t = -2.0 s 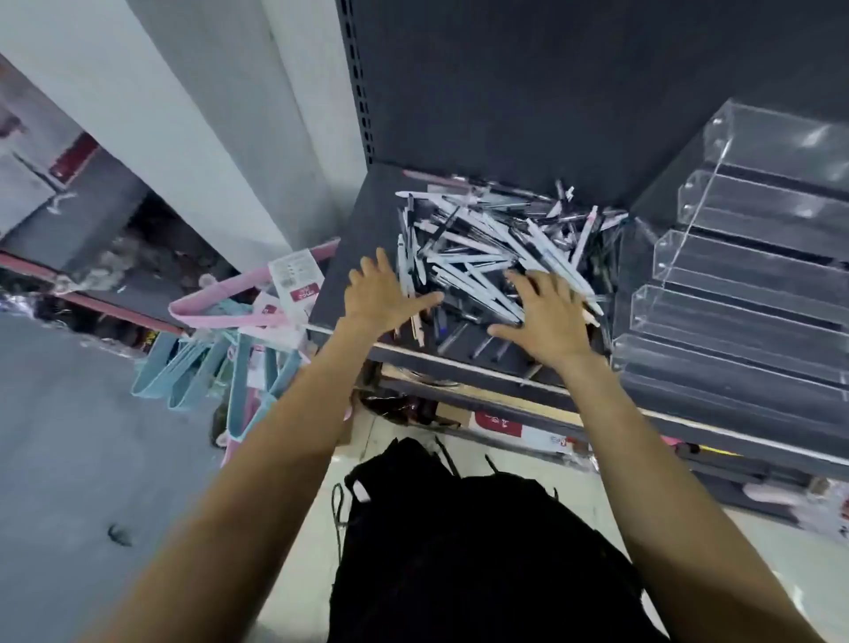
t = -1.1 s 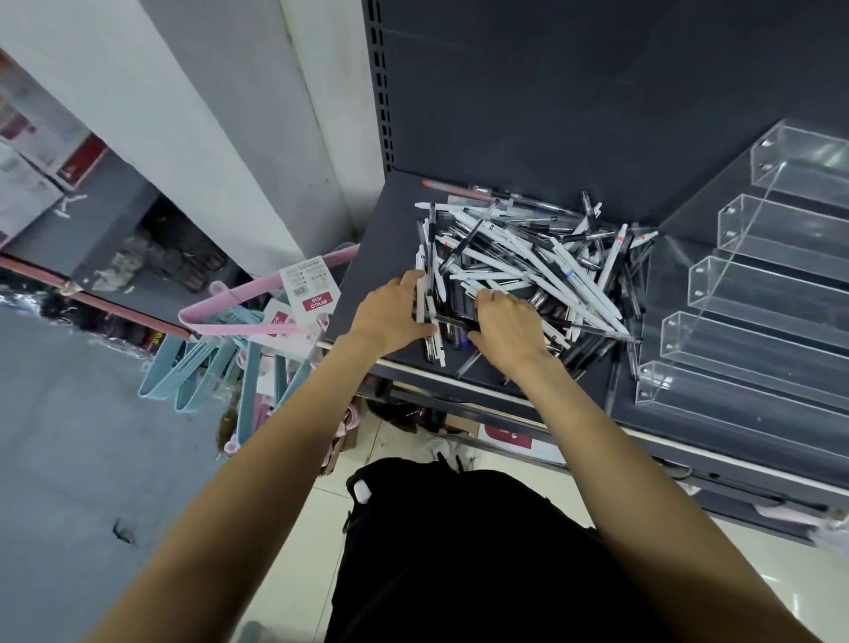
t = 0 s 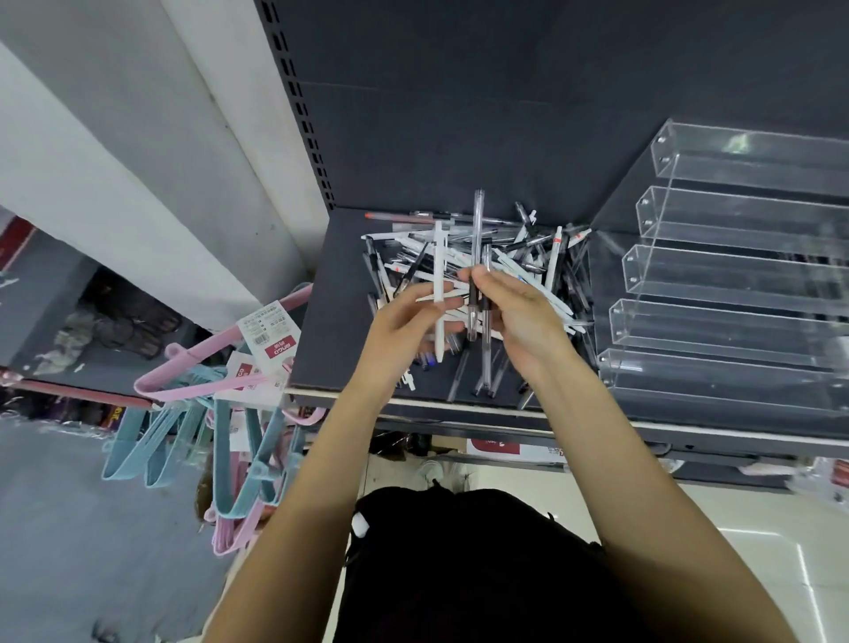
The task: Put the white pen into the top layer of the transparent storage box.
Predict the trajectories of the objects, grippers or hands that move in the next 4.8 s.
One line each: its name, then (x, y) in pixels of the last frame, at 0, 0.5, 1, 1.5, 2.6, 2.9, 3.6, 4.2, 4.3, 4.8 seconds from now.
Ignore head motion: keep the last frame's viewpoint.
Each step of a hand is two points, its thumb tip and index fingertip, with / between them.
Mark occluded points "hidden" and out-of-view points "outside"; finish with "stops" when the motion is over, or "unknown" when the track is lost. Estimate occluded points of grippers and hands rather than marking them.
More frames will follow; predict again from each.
white pen: (439, 292) (466, 325) (442, 352) (405, 346) (365, 357) (370, 341) (486, 299) (813, 214) (844, 154) (704, 150)
black gel pen with clear barrel: (476, 265) (481, 312) (444, 338) (399, 308) (373, 338) (403, 330) (477, 311) (691, 275) (683, 266) (682, 265)
black gel pen with clear barrel: (487, 318) (487, 325) (453, 344) (425, 336) (379, 347) (406, 338) (475, 316) (695, 278) (689, 269) (693, 269)
left hand: (439, 302)/(451, 288) (477, 332)/(482, 321) (460, 339)/(470, 333) (426, 336)/(434, 330) (377, 338)/(387, 331) (398, 346)/(409, 335) (490, 306)/(487, 295) (729, 270)/(720, 257) (718, 260)/(717, 247) (708, 253)/(710, 250)
right hand: (464, 266)/(450, 276) (469, 281)/(491, 294) (405, 314)/(412, 285) (362, 270)/(375, 267) (366, 323)/(362, 314) (328, 301)/(338, 285) (538, 320)/(536, 310) outside outside (759, 144)/(763, 142)

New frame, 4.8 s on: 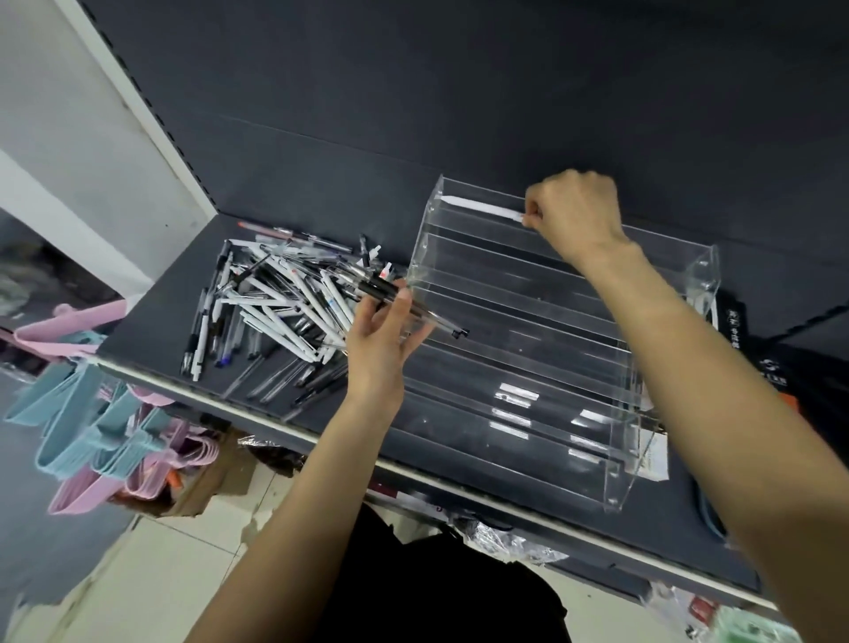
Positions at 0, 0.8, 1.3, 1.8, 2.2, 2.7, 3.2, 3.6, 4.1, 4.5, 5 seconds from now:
black gel pen with clear barrel: (414, 305) (626, 231) (619, 246) stops
black gel pen with clear barrel: (411, 309) (504, 287) (516, 287) (566, 253) (609, 246) (618, 242) stops
bunch of white pens: hidden hidden hidden hidden hidden hidden (291, 329) (291, 329) (288, 320) (279, 311) (286, 322)
white pen: hidden hidden hidden hidden hidden hidden hidden (218, 338) (212, 334) (205, 306) (259, 321)
black gel pen with clear barrel: hidden hidden hidden hidden hidden hidden hidden hidden (204, 338) (195, 316) (249, 338)
left hand: (408, 293)/(403, 289) (526, 283)/(528, 263) (532, 282)/(529, 271) (589, 249)/(593, 253) (544, 237)/(536, 214) (528, 238)/(525, 215) (240, 330)/(233, 314) (218, 329)/(197, 311) (211, 327)/(201, 337) (197, 303)/(211, 303) (250, 310)/(271, 302)
right hand: (530, 211)/(540, 211) (667, 246)/(665, 241) (663, 241)/(664, 244) (622, 266)/(623, 257) (654, 245)/(652, 242) (670, 242)/(682, 241) (319, 352)/(317, 331) (279, 336)/(293, 311) (291, 337)/(292, 320) (244, 302)/(250, 304) (240, 315)/(254, 311)

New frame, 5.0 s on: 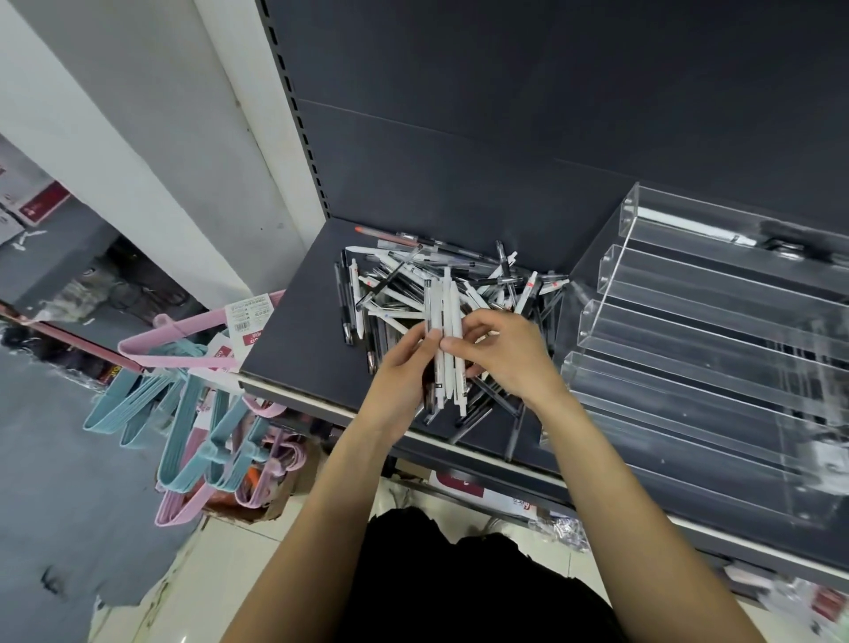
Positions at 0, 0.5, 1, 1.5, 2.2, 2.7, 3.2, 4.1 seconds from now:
bunch of white pens: (450, 339) (459, 344) (436, 348) (387, 339) (367, 332) (393, 350) (428, 351) (657, 343)
black gel pen with clear barrel: (431, 361) (444, 363) (423, 373) (384, 358) (383, 360) (443, 321) (445, 344) (699, 326)
left hand: (438, 332)/(445, 321) (469, 354)/(469, 324) (448, 362)/(443, 325) (398, 338)/(389, 311) (376, 323)/(362, 300) (402, 348)/(398, 318) (436, 338)/(435, 313) (728, 339)/(739, 323)
right hand: (439, 341)/(450, 335) (455, 337)/(466, 321) (413, 282)/(416, 279) (453, 309)/(449, 299) (404, 374)/(422, 347) (462, 269)/(443, 259) (407, 302)/(406, 285) (775, 373)/(776, 370)

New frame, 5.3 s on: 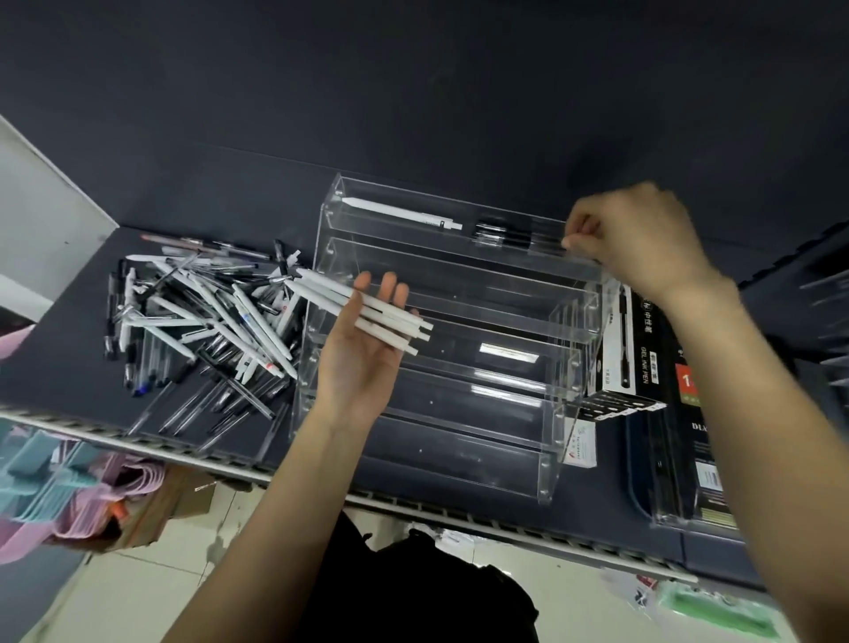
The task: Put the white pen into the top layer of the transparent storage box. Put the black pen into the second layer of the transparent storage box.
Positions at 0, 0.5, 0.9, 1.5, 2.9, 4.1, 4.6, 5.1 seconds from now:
bunch of white pens: (361, 312) (343, 319) (301, 320) (293, 305) (320, 273) (391, 211) (389, 220) (389, 220)
white pen: (366, 300) (340, 283) (391, 210) (372, 207) (372, 207) hidden hidden hidden
left hand: (363, 291)/(377, 275) (339, 294)/(358, 264) (298, 297)/(313, 275) (284, 284)/(309, 274) (343, 260)/(363, 281) (296, 261)/(299, 242) (194, 395)/(172, 369) (199, 397)/(188, 387)
right hand: (560, 242)/(570, 237) (391, 305)/(392, 297) (430, 223)/(434, 218) (336, 280)/(345, 277) (353, 282)/(366, 264) (398, 201)/(407, 204) (268, 419)/(252, 379) (235, 422)/(261, 396)

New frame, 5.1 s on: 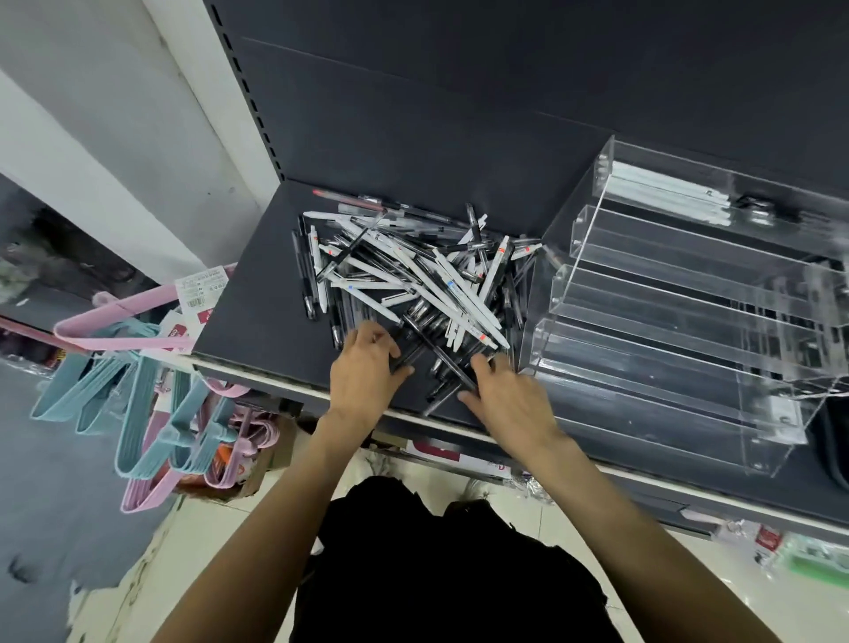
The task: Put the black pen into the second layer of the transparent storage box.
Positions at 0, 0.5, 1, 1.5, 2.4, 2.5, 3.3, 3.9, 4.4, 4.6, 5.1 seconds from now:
black gel pen with clear barrel: hidden hidden (533, 364) (476, 331) (457, 314) (455, 299) (443, 294) (647, 275) (829, 213) (820, 214) (811, 216)
bunch of black gel pens: (409, 355) (417, 347) (414, 335) (448, 302) (391, 300) (363, 309) (425, 307) (601, 305) (699, 285) (714, 287) (748, 290)
left hand: (411, 362)/(392, 351) (417, 352)/(403, 337) (402, 350)/(419, 372) (435, 329)/(467, 330) (399, 314)/(429, 320) (376, 319)/(401, 328) (453, 334)/(468, 322) (590, 290)/(611, 283) (674, 269)/(693, 257) (687, 272)/(708, 259) (729, 275)/(743, 263)
right hand: (462, 388)/(479, 363) (476, 377)/(486, 356) (521, 378)/(530, 369) (517, 319)/(505, 303) (489, 325)/(488, 314) (484, 318)/(485, 310) (453, 318)/(447, 330) (678, 300)/(677, 307) outside outside/(838, 221) (823, 244)/outside

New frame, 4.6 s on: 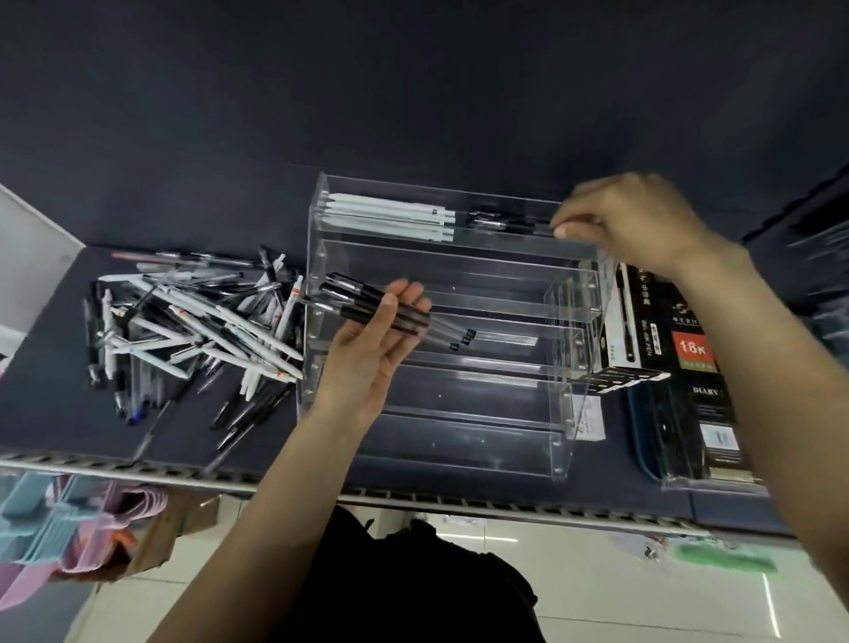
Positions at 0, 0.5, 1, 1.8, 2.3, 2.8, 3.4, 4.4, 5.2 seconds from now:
bunch of black gel pens: (395, 312) (429, 309) (471, 295) (444, 299) (468, 284) (458, 320) (443, 297) (522, 214) (522, 216)
left hand: (390, 297)/(409, 281) (428, 295)/(447, 279) (484, 281)/(505, 266) (445, 279)/(462, 264) (485, 264)/(498, 248) (473, 288)/(455, 272) (448, 278)/(441, 257) (457, 202)/(458, 188) (458, 213)/(465, 192)
right hand: (554, 227)/(550, 224) (546, 247)/(569, 244) (503, 306)/(507, 293) (563, 208)/(567, 213) (505, 302)/(503, 289) (548, 220)/(549, 212) (564, 216)/(565, 217) (565, 213)/(558, 203) (563, 207)/(548, 203)

